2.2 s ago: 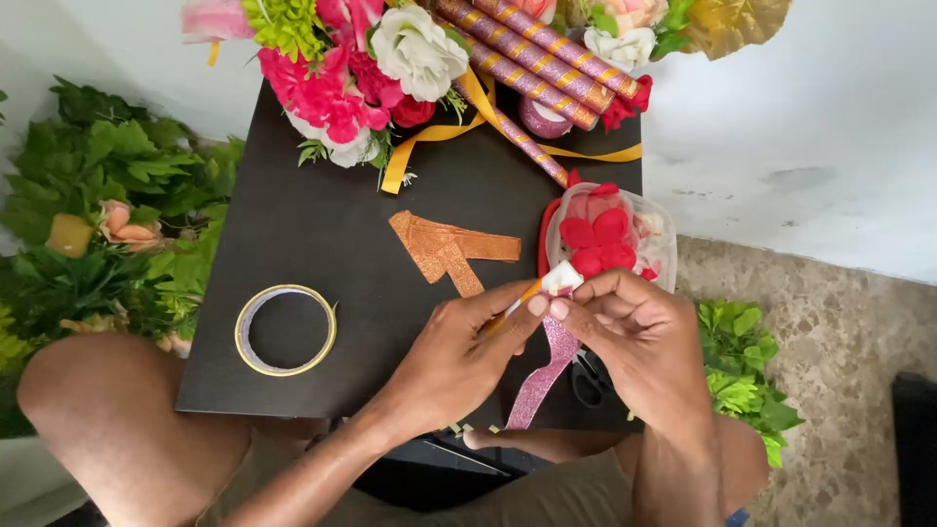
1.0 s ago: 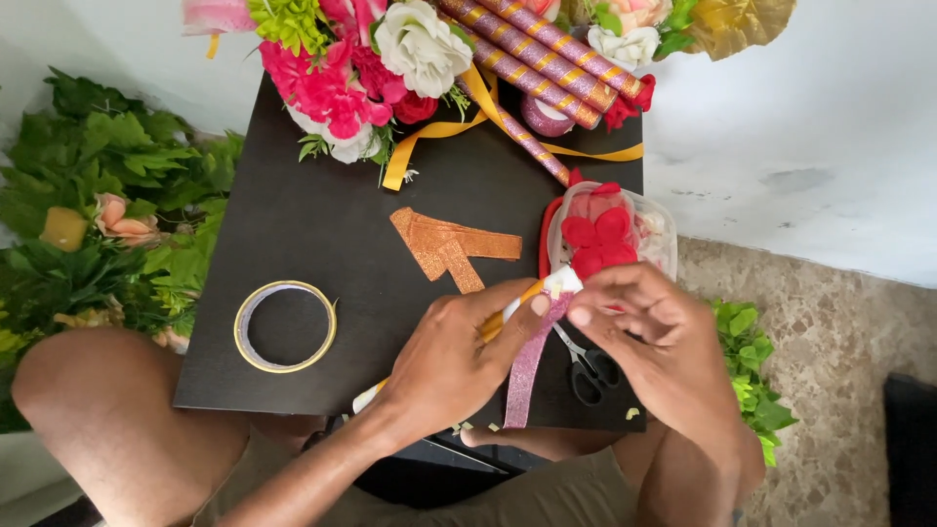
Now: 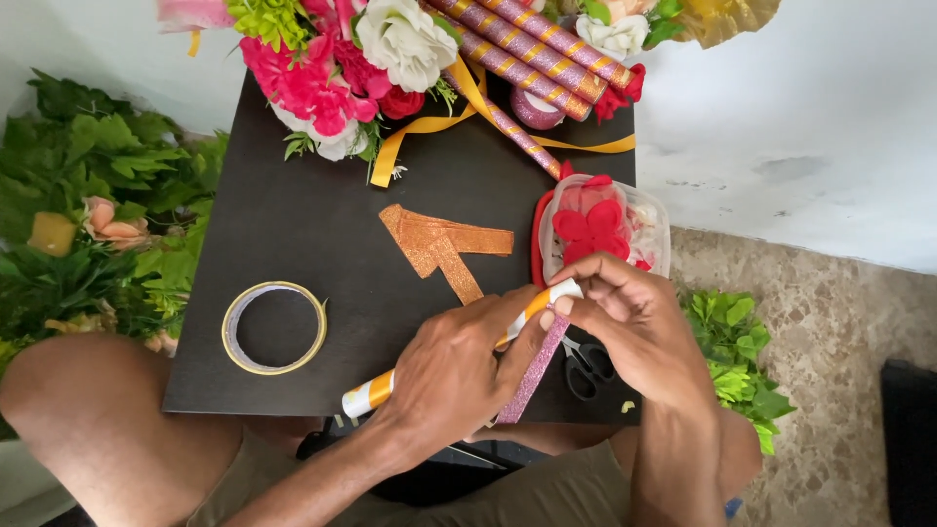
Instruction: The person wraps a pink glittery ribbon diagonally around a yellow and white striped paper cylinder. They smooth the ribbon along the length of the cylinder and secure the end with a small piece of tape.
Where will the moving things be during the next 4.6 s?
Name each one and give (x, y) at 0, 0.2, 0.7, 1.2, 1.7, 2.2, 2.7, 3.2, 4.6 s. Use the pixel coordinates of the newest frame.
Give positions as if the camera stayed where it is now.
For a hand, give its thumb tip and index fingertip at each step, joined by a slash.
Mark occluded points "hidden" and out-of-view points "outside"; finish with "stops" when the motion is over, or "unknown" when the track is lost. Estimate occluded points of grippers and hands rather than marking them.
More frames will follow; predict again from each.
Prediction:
yellow and white striped paper cylinder: (463, 346) (459, 345) (458, 345) (459, 345) (459, 346) (499, 305) (470, 343) (471, 350) (471, 353)
pink glittery ribbon: (533, 367) (529, 365) (530, 365) (528, 364) (526, 364) (530, 350) (545, 334) (540, 329) (543, 338)
left hand: (547, 322)/(551, 285) (545, 323)/(547, 285) (543, 318)/(549, 285) (545, 320)/(547, 290) (544, 323)/(542, 291) (525, 282)/(524, 289) (509, 261)/(520, 289) (507, 249)/(514, 317) (504, 243)/(500, 324)
right hand: (554, 306)/(548, 292) (557, 296)/(547, 288) (562, 290)/(548, 281) (552, 299)/(547, 290) (551, 299)/(546, 292) (530, 309)/(524, 287) (522, 303)/(522, 305) (518, 298)/(514, 313) (518, 299)/(518, 313)

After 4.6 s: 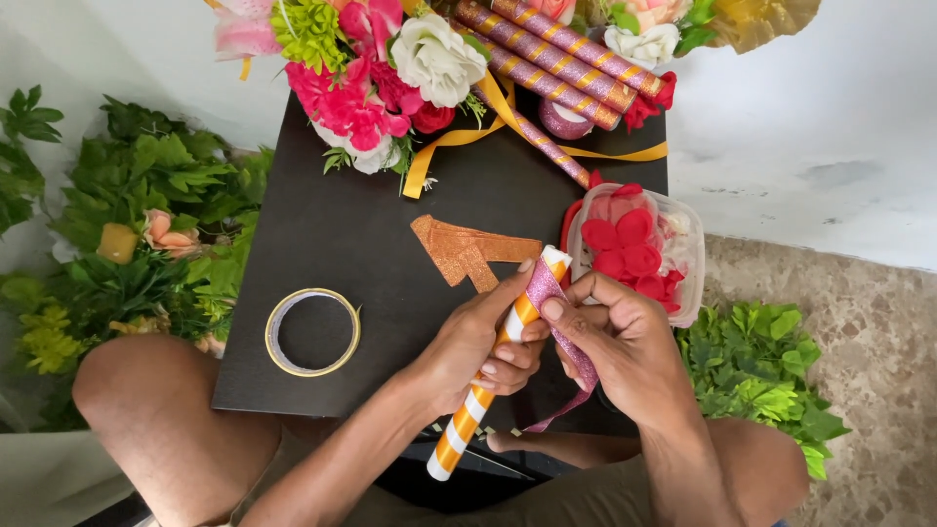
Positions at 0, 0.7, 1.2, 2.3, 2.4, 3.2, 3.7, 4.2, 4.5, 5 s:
yellow and white striped paper cylinder: (499, 362) (502, 366) (513, 347) (505, 345) (506, 347) (508, 354) (508, 360) (518, 343) (517, 343) (511, 336)
left hand: (532, 254)/(527, 333) (532, 260)/(527, 341) (544, 263)/(543, 348) (532, 245)/(528, 334) (532, 246)/(528, 335) (532, 253)/(522, 343) (532, 260)/(519, 348) (543, 262)/(543, 353) (550, 272)/(536, 348) (539, 255)/(528, 337)
right hand: (546, 309)/(546, 323) (545, 313)/(535, 306) (554, 304)/(546, 307) (549, 304)/(550, 325) (548, 305)/(551, 326) (551, 312)/(555, 321) (549, 316)/(542, 320) (557, 306)/(550, 309) (559, 302)/(555, 309) (553, 307)/(552, 319)

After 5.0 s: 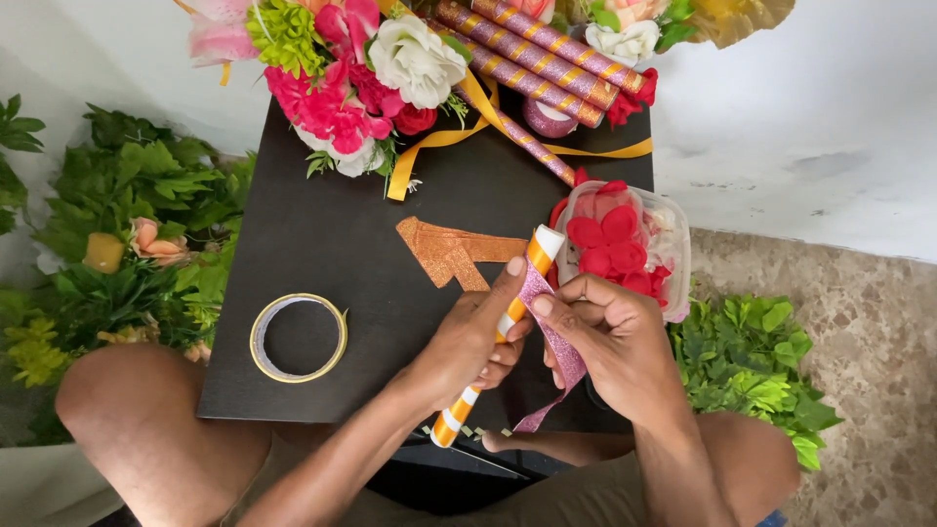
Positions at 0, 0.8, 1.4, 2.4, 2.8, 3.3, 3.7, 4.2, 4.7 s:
left hand: (522, 255)/(514, 338) (516, 248)/(510, 337) (514, 254)/(507, 342) (537, 272)/(532, 352) (536, 271)/(527, 350) (519, 251)/(515, 335) (520, 252)/(513, 338) (520, 259)/(509, 347) (529, 260)/(533, 358)

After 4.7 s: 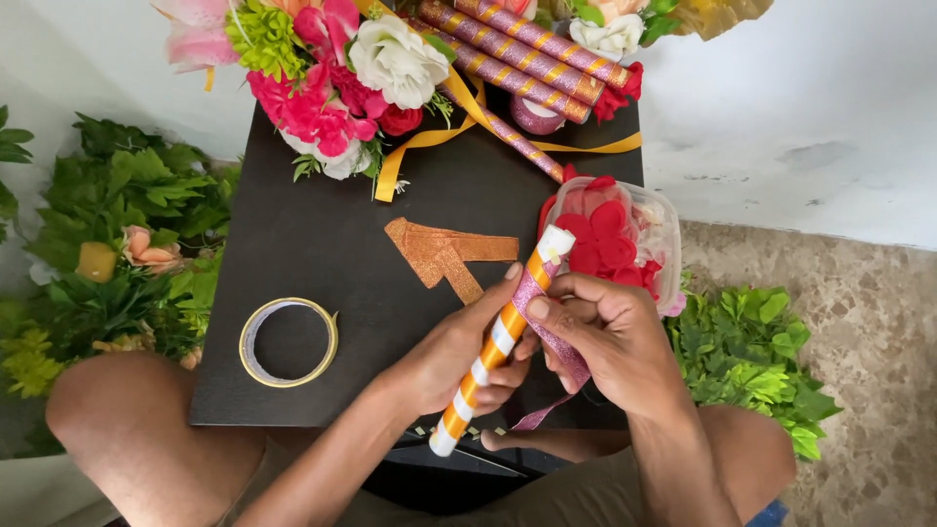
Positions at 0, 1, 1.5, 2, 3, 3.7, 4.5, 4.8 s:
yellow and white striped paper cylinder: (501, 340) (521, 329) (515, 334) (492, 319) (494, 324) (500, 335) (506, 319) (505, 317)
pink glittery ribbon: (567, 353) (531, 356) (532, 352) (532, 345) (549, 339) stops
left hand: (515, 258)/(522, 356) (536, 293)/(513, 364) (534, 284)/(515, 360) (509, 255)/(501, 339) (504, 248)/(497, 338) (506, 263)/(494, 349) (523, 264)/(509, 349) (520, 261)/(511, 343)
right hand: (532, 308)/(525, 312) (575, 276)/(573, 249) (574, 274)/(572, 249) (512, 303)/(514, 302) (524, 299)/(532, 318) (524, 312)/(516, 313) (530, 300)/(527, 303) (526, 299)/(523, 299)

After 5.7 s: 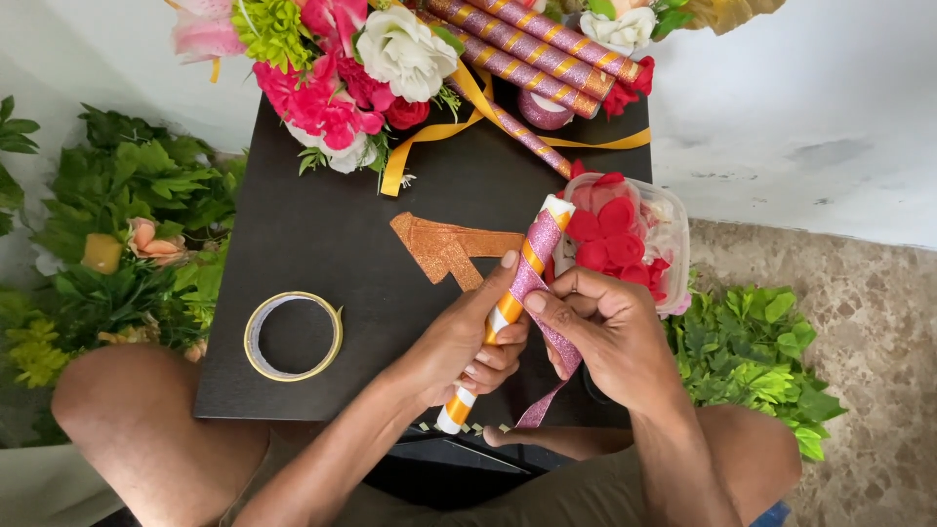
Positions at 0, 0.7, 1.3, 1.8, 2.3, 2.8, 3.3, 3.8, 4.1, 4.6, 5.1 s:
yellow and white striped paper cylinder: (504, 313) (508, 322) (519, 310) (516, 311) (504, 301) (507, 309) (510, 315) (514, 318) (520, 303) (521, 302) (509, 296)
left hand: (513, 244)/(503, 335) (514, 252)/(501, 343) (533, 260)/(534, 349) (528, 259)/(516, 345) (510, 242)/(501, 331) (510, 242)/(501, 334) (507, 251)/(498, 342) (509, 256)/(515, 356) (531, 263)/(522, 344) (529, 261)/(516, 343) (513, 245)/(507, 333)
right hand: (531, 301)/(534, 319) (532, 311)/(525, 295) (536, 297)/(532, 300) (535, 300)/(531, 303) (532, 298)/(532, 312) (532, 302)/(532, 319) (530, 308)/(529, 311) (535, 308)/(527, 307) (534, 297)/(531, 297) (534, 297)/(530, 297) (533, 297)/(533, 308)

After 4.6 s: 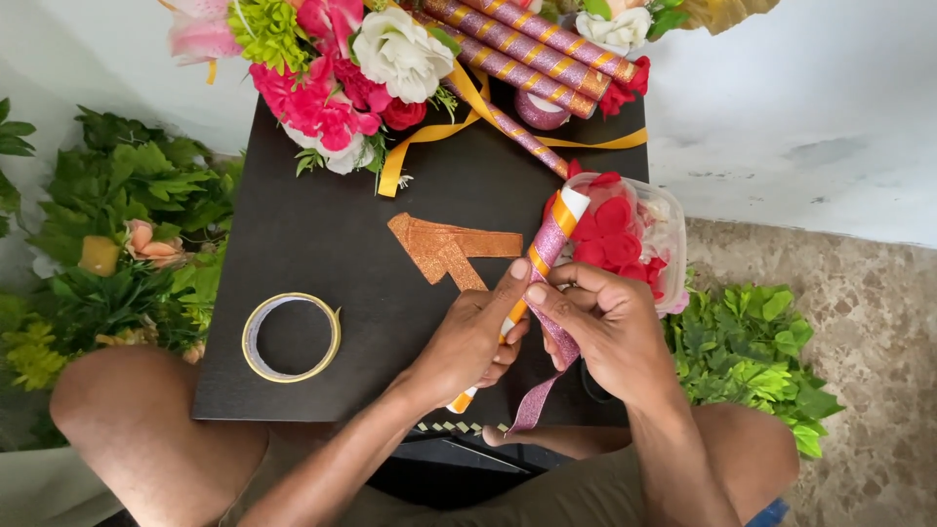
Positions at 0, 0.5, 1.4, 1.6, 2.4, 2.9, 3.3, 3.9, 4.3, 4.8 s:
left hand: (527, 260)/(514, 342) (510, 244)/(504, 332) (513, 252)/(499, 342) (512, 252)/(501, 344) (527, 261)/(517, 341) (511, 245)/(506, 331) (510, 246)/(502, 332) (511, 250)/(497, 339) (516, 253)/(519, 355) (528, 262)/(515, 342)

